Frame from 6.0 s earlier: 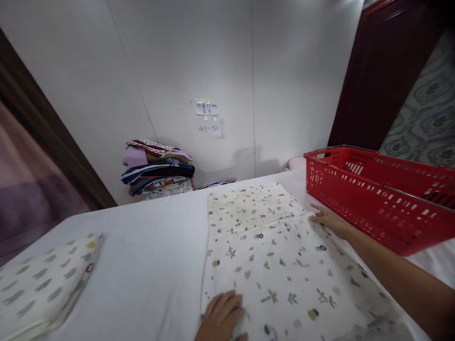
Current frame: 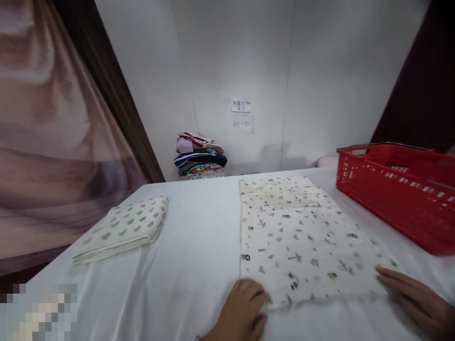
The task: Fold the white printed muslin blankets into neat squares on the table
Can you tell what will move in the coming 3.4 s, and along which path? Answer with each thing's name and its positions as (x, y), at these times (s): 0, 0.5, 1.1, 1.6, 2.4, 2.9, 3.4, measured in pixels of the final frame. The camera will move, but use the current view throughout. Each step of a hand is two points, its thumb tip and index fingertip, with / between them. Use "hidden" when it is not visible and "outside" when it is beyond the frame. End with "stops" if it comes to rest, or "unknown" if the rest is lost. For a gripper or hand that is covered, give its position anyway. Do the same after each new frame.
white muslin blanket with small cactus prints: (295, 232) (292, 222) (289, 222) (286, 221) (289, 222) (290, 220) (296, 221)
left hand: (267, 320)/(272, 304) (254, 297)/(271, 290) (273, 304)/(275, 292) (272, 296)/(273, 294) (271, 298)/(274, 294) (265, 294)/(274, 285) (258, 298)/(272, 290)
right hand: (397, 298)/(380, 277) (426, 306)/(389, 277) (420, 294)/(400, 279) (417, 291)/(396, 283) (430, 301)/(407, 290) (428, 300)/(405, 288) (431, 303)/(410, 289)

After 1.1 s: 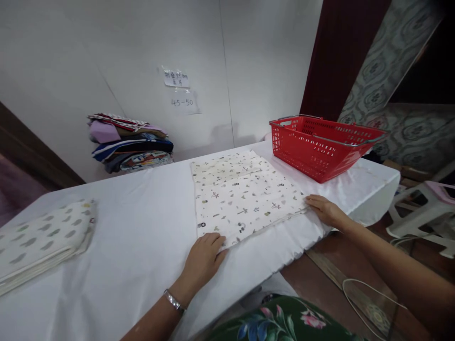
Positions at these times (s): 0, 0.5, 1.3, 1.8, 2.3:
left hand: (224, 250)/(226, 241) (222, 244)/(225, 244) (223, 247)/(226, 243) (218, 246)/(225, 238) (212, 252)/(224, 241)

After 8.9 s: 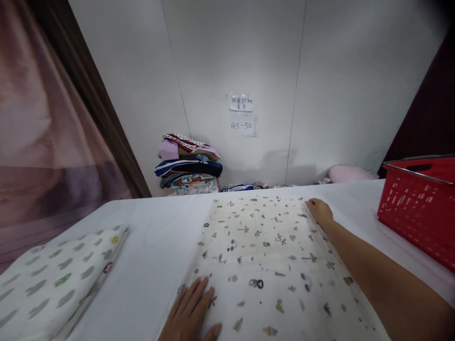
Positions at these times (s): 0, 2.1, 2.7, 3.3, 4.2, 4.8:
white muslin blanket with small cactus prints: (269, 261) (269, 263) (269, 265) (269, 266) (268, 267) (273, 275)

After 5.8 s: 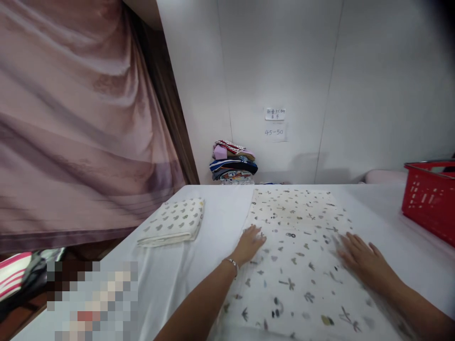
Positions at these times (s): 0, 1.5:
left hand: (265, 243)/(261, 232) (230, 312)/(247, 302)
right hand: (343, 257)/(340, 242) outside/(305, 326)

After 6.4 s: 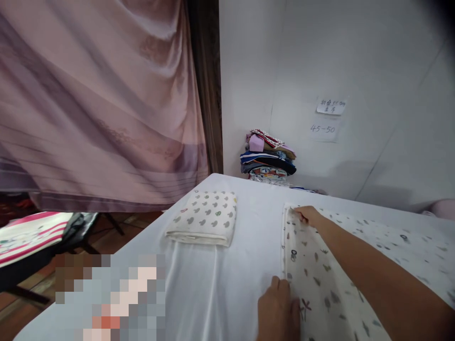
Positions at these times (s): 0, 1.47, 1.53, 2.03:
white muslin blanket with small cactus prints: (355, 270) (354, 277) (355, 279) (357, 287)
left hand: (294, 305)/(290, 292) (285, 295)/(289, 283) (285, 295)/(289, 283) (289, 293)/(288, 286)
right hand: (294, 207)/(294, 210) (281, 208)/(282, 211) (281, 208)/(282, 211) (280, 230)/(287, 234)

